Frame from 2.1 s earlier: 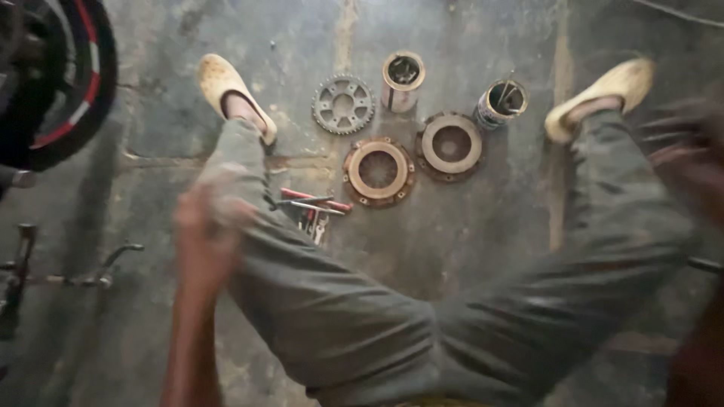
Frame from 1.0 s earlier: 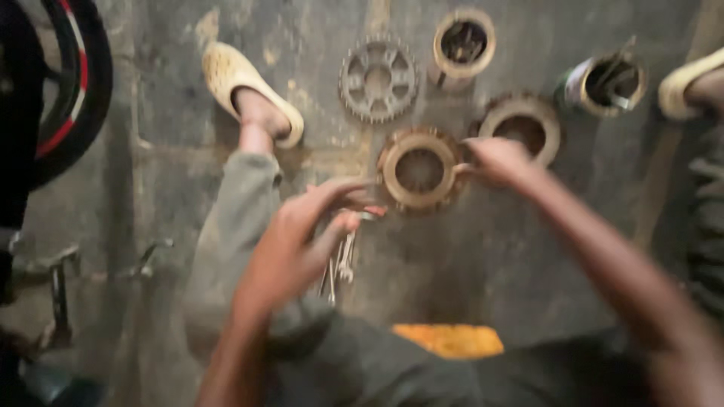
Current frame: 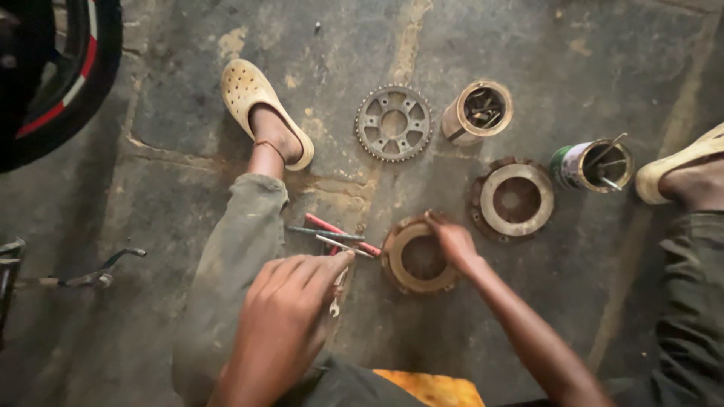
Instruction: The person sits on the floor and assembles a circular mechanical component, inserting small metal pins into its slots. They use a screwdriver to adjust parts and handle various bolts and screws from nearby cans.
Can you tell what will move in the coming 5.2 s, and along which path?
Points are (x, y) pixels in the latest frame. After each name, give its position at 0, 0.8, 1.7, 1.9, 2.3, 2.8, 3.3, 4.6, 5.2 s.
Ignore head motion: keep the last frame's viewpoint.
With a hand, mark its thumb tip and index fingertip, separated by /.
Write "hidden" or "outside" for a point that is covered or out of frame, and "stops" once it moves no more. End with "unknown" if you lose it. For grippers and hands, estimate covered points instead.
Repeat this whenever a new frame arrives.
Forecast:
rusty clutch pressure plate: (421, 256) (426, 266) (430, 270) stops
beige can of bolts: (478, 112) (478, 112) (475, 116) (472, 141) (459, 175) (464, 204) stops
long metal bolt: hidden hidden hidden hidden hidden hidden hidden (444, 242) (482, 268)
left hand: (333, 296)/(347, 254) (331, 268)/(336, 235) (337, 272)/(329, 230) (339, 271)/(334, 236) (327, 251)/(325, 238) (329, 257)/(325, 240) (333, 276)/(326, 253) (351, 285)/(347, 257) (401, 273)/(389, 256)
right hand: (443, 234)/(425, 212) (430, 241)/(422, 221) (462, 137)/(490, 87) (461, 164)/(488, 117) (461, 203)/(479, 147) (458, 203)/(456, 185) (458, 212)/(456, 200) (457, 236)/(451, 220) (490, 258)/(497, 252)

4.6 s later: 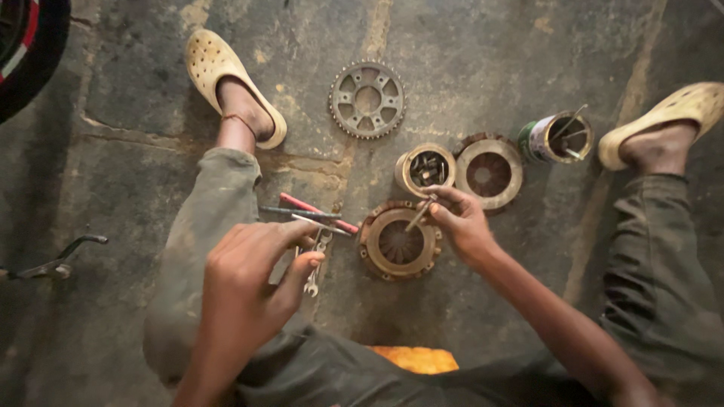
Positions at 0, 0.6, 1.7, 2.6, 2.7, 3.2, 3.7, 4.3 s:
rusty clutch pressure plate: (399, 241) (399, 241) (425, 253) (427, 248) (428, 248) (427, 249) (422, 251) (412, 256)
long metal bolt: (420, 214) (461, 239) (455, 244) (451, 253) (452, 253) (450, 257) (448, 255) (444, 252)
left hand: (318, 256)/(312, 228) (379, 246)/(368, 229) (436, 246)/(451, 229) (439, 244)/(451, 231) (439, 242)/(448, 232) (439, 241)/(449, 232) (431, 243)/(445, 230) (431, 261)/(439, 242)
right hand: (432, 207)/(426, 192) (469, 229)/(475, 223) (460, 236)/(463, 234) (459, 243)/(451, 248) (458, 245)/(450, 246) (455, 248)/(449, 249) (444, 268)/(449, 246) (434, 263)/(444, 251)

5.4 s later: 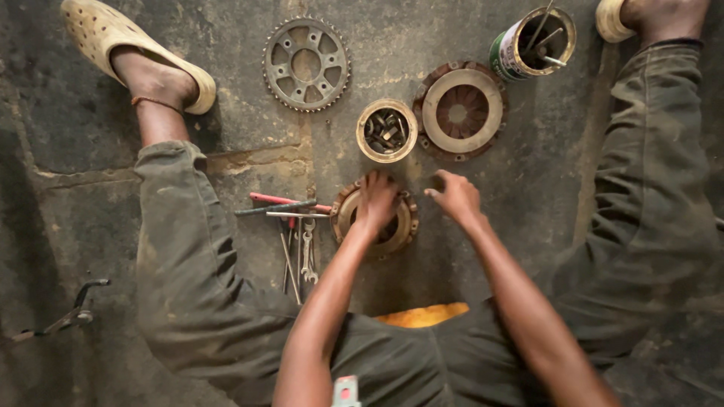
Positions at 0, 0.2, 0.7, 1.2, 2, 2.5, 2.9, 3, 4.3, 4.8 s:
thin metal pin: hidden hidden hidden hidden (399, 163) (413, 188) (400, 197) stops
right hand: (426, 191)/(436, 175) (424, 188)/(434, 171) (405, 137)/(404, 124) (384, 129)/(377, 117) (397, 165)/(400, 167) (412, 191)/(415, 184) (408, 200)/(404, 193) (406, 201)/(403, 194) (405, 198)/(413, 194) (409, 204)/(410, 194)

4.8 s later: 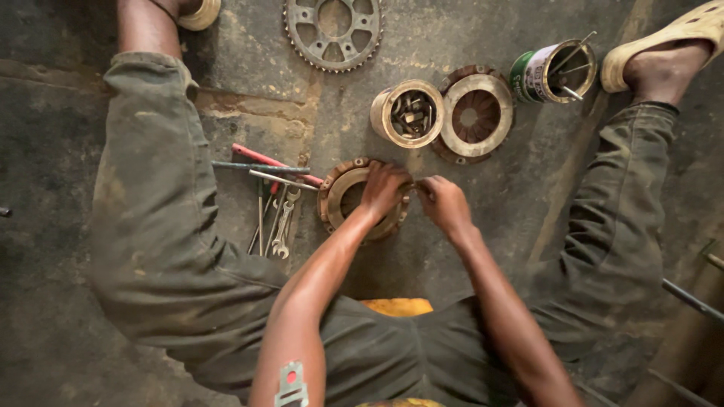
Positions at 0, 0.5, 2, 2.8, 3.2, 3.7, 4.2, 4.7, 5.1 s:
rusty clutch pressure plate: (363, 200) (363, 198) (367, 196) (365, 217) (359, 207) (364, 229) (365, 246) (367, 251) (361, 245)
metal screwdriver tool: (575, 69) (575, 69) hidden (615, 83) (505, 149) (410, 207) (421, 214) (392, 249) (390, 240)
left hand: (410, 189)/(409, 184) (405, 188)/(409, 183) (399, 195)/(394, 164) (387, 186)/(383, 163) (372, 197)/(371, 173) (374, 229)/(379, 198) (379, 243)/(383, 220) (381, 251)/(383, 231) (380, 243)/(380, 223)
right hand: (418, 192)/(421, 182) (415, 178)/(420, 186) (476, 139)/(521, 109) (639, 85)/(648, 77) (550, 161)/(533, 162) (423, 222)/(416, 208) (413, 233)/(396, 229) (405, 244)/(389, 224) (399, 226)/(395, 208)

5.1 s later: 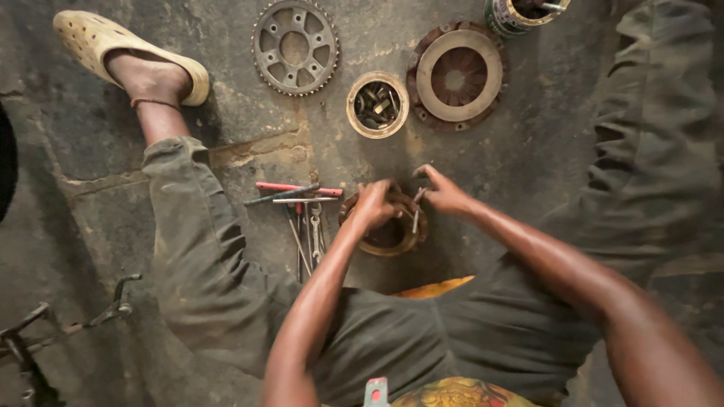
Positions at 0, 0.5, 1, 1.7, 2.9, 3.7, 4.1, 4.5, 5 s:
rusty clutch pressure plate: (384, 220) (384, 221) (384, 221) (385, 220) (381, 219) (416, 213) (439, 203) (447, 203) (448, 205)
metal screwdriver tool: (417, 208) (415, 205) (427, 191) (428, 185) (409, 198) (435, 196) (467, 177) (477, 172) (481, 178)
left hand: (400, 213)/(397, 195) (401, 207)/(392, 188) (401, 212)/(399, 191) (396, 205)/(393, 182) (387, 187)/(366, 173) (422, 192)/(406, 179) (431, 185)/(415, 175) (428, 193)/(413, 174) (440, 199)/(423, 174)
right hand: (424, 193)/(414, 176) (438, 197)/(427, 178) (432, 195)/(424, 191) (429, 194)/(423, 177) (417, 213)/(416, 204) (443, 222)/(452, 209) (464, 182)/(475, 172) (491, 177)/(487, 166) (490, 183)/(495, 177)

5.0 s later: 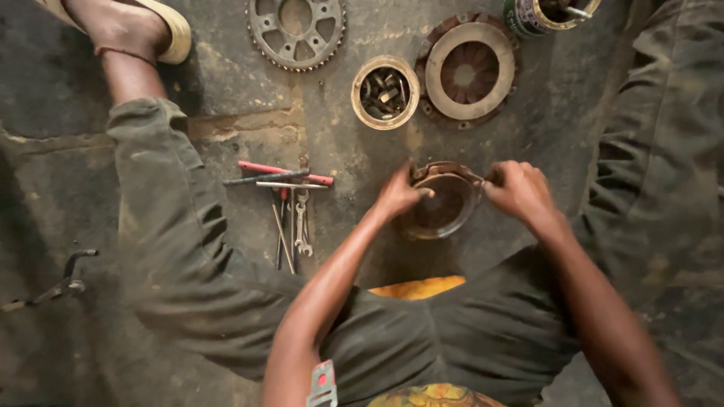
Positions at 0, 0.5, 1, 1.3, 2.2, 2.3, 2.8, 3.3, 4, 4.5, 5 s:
rusty clutch pressure plate: (439, 201) (444, 208) (440, 223) (432, 229) (377, 212) (374, 212) (371, 211) (374, 212) (392, 234) (443, 176) (437, 165)
metal screwdriver tool: (475, 177) (467, 186) (456, 177) (519, 126) (430, 187) (426, 191) (424, 192) (377, 164) (421, 186) (505, 162) (480, 188)
left hand: (429, 195)/(414, 168) (438, 219)/(432, 197) (450, 227)/(441, 216) (449, 243)/(446, 231) (372, 239)/(363, 225) (369, 238)/(359, 225) (369, 234)/(358, 225) (372, 238)/(366, 225) (408, 258)/(404, 251) (437, 208)/(445, 196) (436, 203)/(450, 195)
right hand: (484, 182)/(489, 177) (481, 205)/(487, 206) (444, 180)/(456, 187) (519, 116)/(512, 128) (455, 179)/(454, 182) (452, 187)/(447, 188) (454, 189)/(451, 193) (412, 198)/(400, 182) (426, 195)/(423, 200) (490, 179)/(486, 179) (473, 198)/(470, 187)

